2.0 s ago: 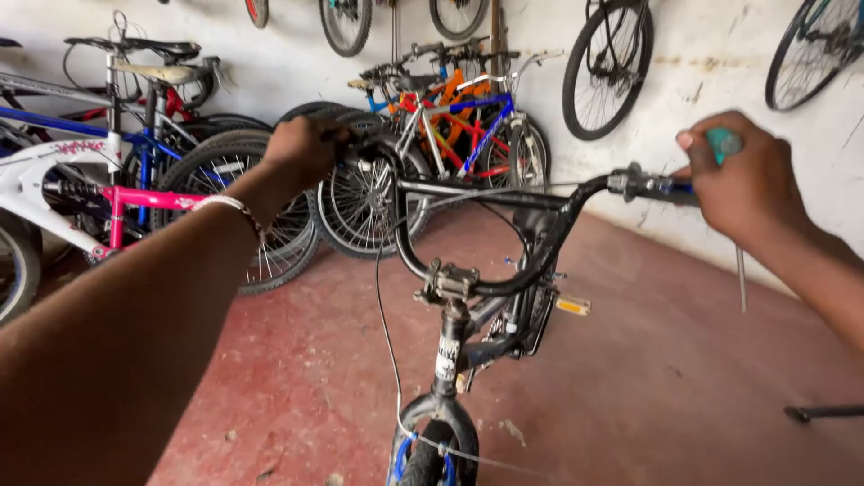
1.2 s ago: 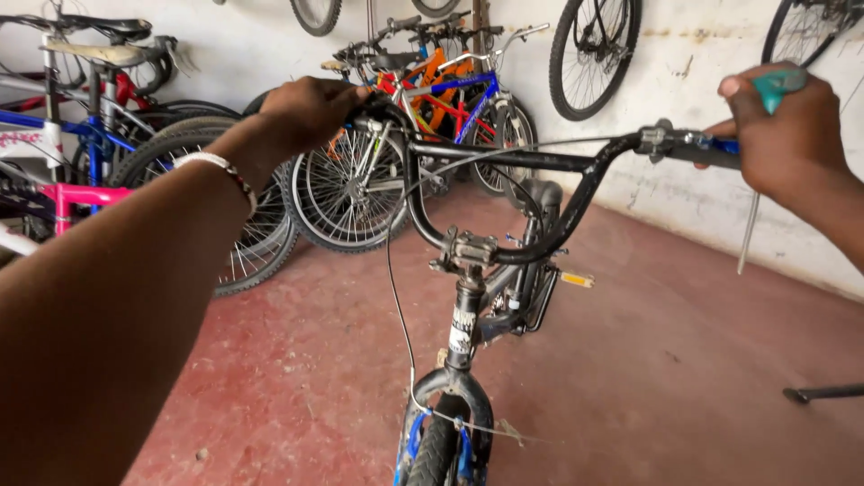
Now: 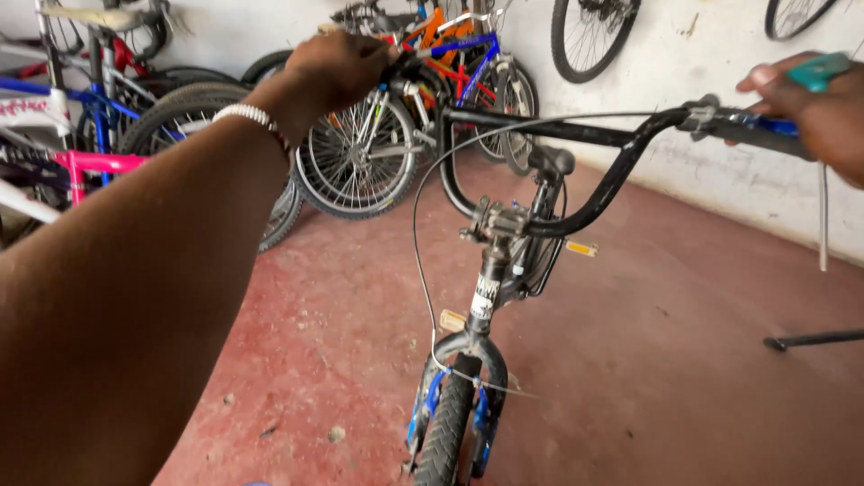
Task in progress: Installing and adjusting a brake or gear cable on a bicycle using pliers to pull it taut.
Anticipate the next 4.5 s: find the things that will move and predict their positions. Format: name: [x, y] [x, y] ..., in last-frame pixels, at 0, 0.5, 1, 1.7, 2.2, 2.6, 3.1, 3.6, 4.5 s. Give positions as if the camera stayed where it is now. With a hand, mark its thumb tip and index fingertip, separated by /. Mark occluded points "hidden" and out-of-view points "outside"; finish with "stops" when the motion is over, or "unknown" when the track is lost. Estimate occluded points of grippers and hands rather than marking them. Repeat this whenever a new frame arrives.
black and blue BMX bicycle: [491, 274] [490, 290] [479, 276] [470, 269] [485, 263] [493, 256] [501, 257] [509, 255] [486, 250]
teal T-handle hex wrench: [818, 73] [837, 88] [818, 59] [790, 38] [777, 58] [587, 286] [490, 376] [476, 377] [452, 378]
left hand: [392, 50]/[383, 57] [393, 54]/[387, 60] [365, 51]/[363, 58] [466, 413]/[415, 372] [461, 419]/[441, 327] [459, 398]/[450, 318] [465, 388]/[458, 324] [473, 365]/[449, 326] [454, 421]/[443, 320]
right hand: [766, 72]/[748, 82] [779, 87]/[763, 93] [778, 54]/[790, 46] [743, 42]/[752, 45] [727, 69]/[728, 78] [597, 314]/[566, 292] [517, 385]/[501, 349] [505, 371]/[500, 359] [485, 378]/[478, 338]

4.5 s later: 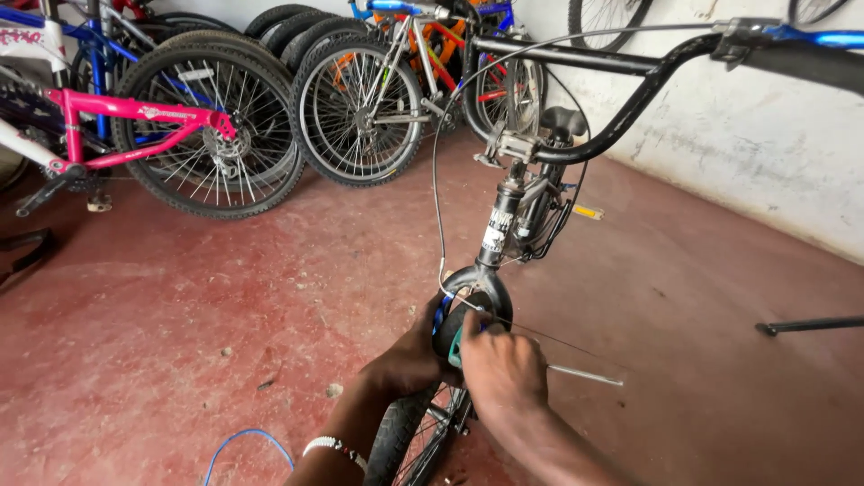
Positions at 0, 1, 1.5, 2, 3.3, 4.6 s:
black and blue BMX bicycle: [499, 223] [488, 226] [483, 226] [478, 219] stops
left hand: [461, 386]/[451, 291] [444, 375]/[437, 297] [447, 374]/[443, 292] [451, 383]/[432, 293] [450, 370]/[435, 296] [444, 376]/[435, 290]
right hand: [491, 347]/[486, 309] [459, 377]/[469, 338] [464, 365]/[472, 334] [468, 364]/[470, 339] [497, 343]/[478, 310] [474, 328]/[488, 322]

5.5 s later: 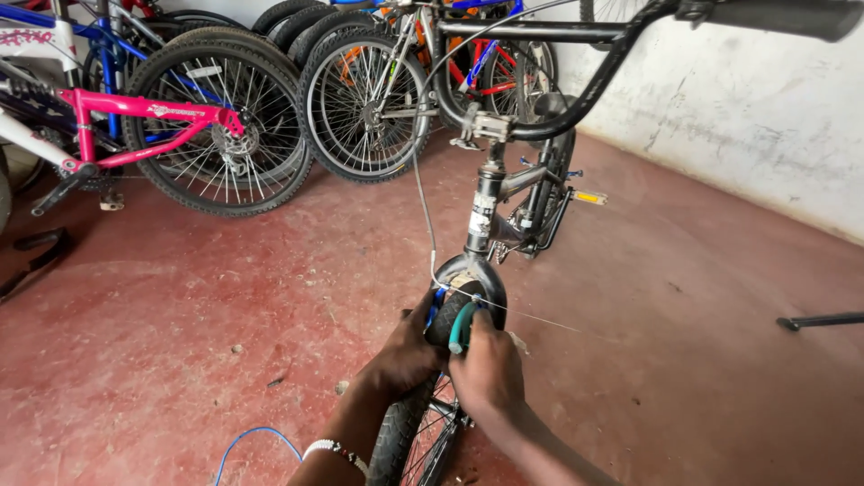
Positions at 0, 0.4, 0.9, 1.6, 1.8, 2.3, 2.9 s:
teal T-handle hex wrench: [460, 327] [454, 328] [462, 347] [474, 327] [472, 328] [468, 328] [460, 324]
left hand: [450, 363]/[450, 283] [443, 367]/[435, 281] [445, 370]/[428, 281] [454, 370]/[437, 283] stops
right hand: [464, 355]/[472, 330] [476, 344]/[475, 329] [465, 363]/[471, 353] [484, 348]/[491, 319] [488, 349]/[489, 320] [500, 331]/[500, 339] [471, 341]/[485, 316]

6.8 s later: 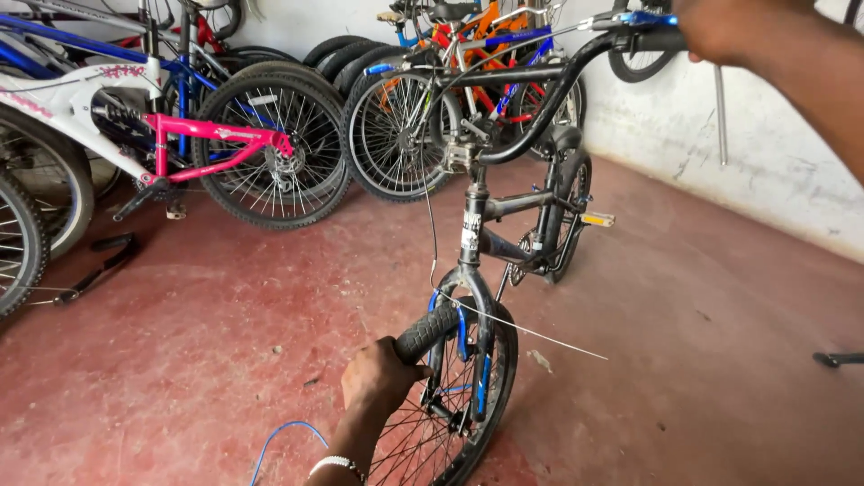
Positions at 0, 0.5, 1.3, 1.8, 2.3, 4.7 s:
black and blue BMX bicycle: [478, 227] [472, 220] [488, 219] [493, 222] [486, 220] [434, 229]
left hand: [429, 368]/[402, 365] [436, 360]/[403, 359] [451, 361]/[417, 365] [446, 369]/[414, 379] [440, 367]/[407, 377] [399, 343]/[364, 367]

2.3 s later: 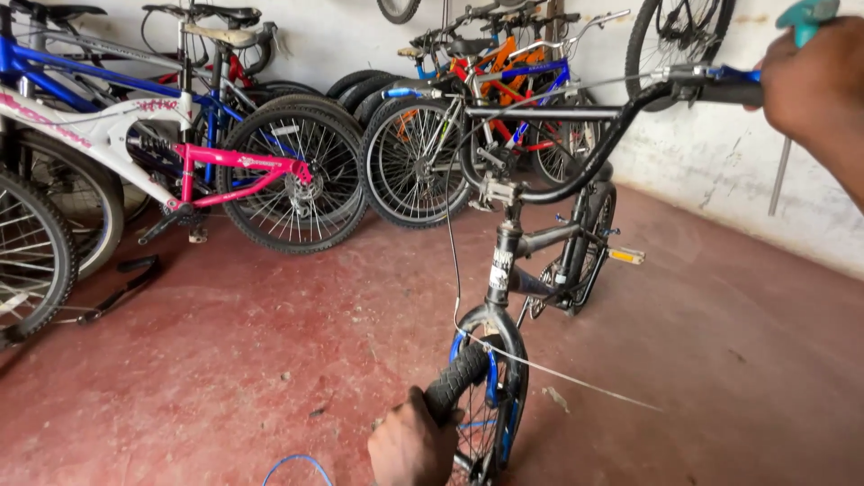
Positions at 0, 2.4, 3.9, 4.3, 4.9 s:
black and blue BMX bicycle: [506, 261] [453, 267] [429, 377] [401, 367] [432, 393]
teal T-handle hex wrench: [806, 19] hidden [342, 200] [361, 195] outside
left hand: [457, 411]/[423, 420] [414, 384]/[379, 408] unknown

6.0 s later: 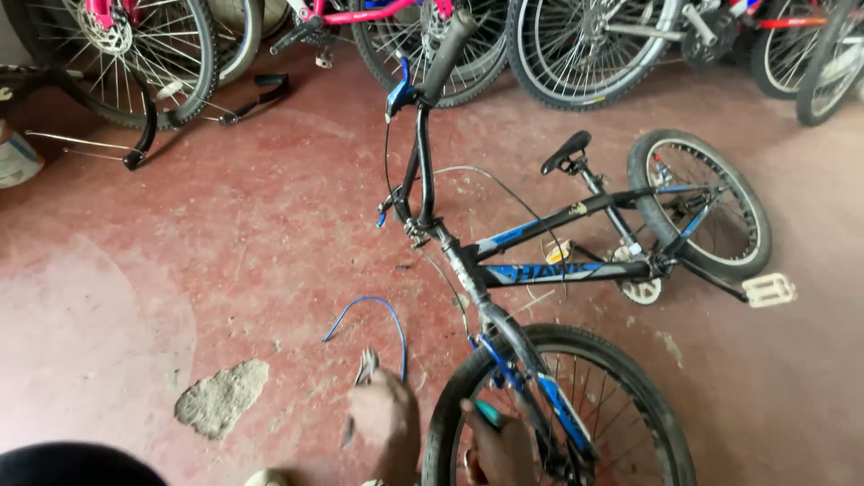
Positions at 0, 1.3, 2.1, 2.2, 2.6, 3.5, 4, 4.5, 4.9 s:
teal T-handle hex wrench: [489, 414] [345, 363] stops
metal cable cutter pliers: [362, 385] [584, 374] [589, 399] [598, 410] [594, 402] [594, 405] [586, 407] stops
left hand: [372, 370]/[379, 396] [480, 329]/[488, 343] [482, 318]/[492, 334] [485, 317]/[490, 335] [469, 326]/[476, 333] [481, 329]/[476, 326] [456, 325]/[466, 326] [468, 323]/[476, 331] [473, 330]/[483, 336]
right hand: [467, 408]/[470, 436] [568, 344]/[549, 352] [557, 366]/[574, 375] [552, 374]/[578, 397] [553, 373]/[574, 387] [554, 372]/[569, 371] [547, 374]/[575, 397] [546, 378]/[570, 403] [546, 380]/[566, 406]

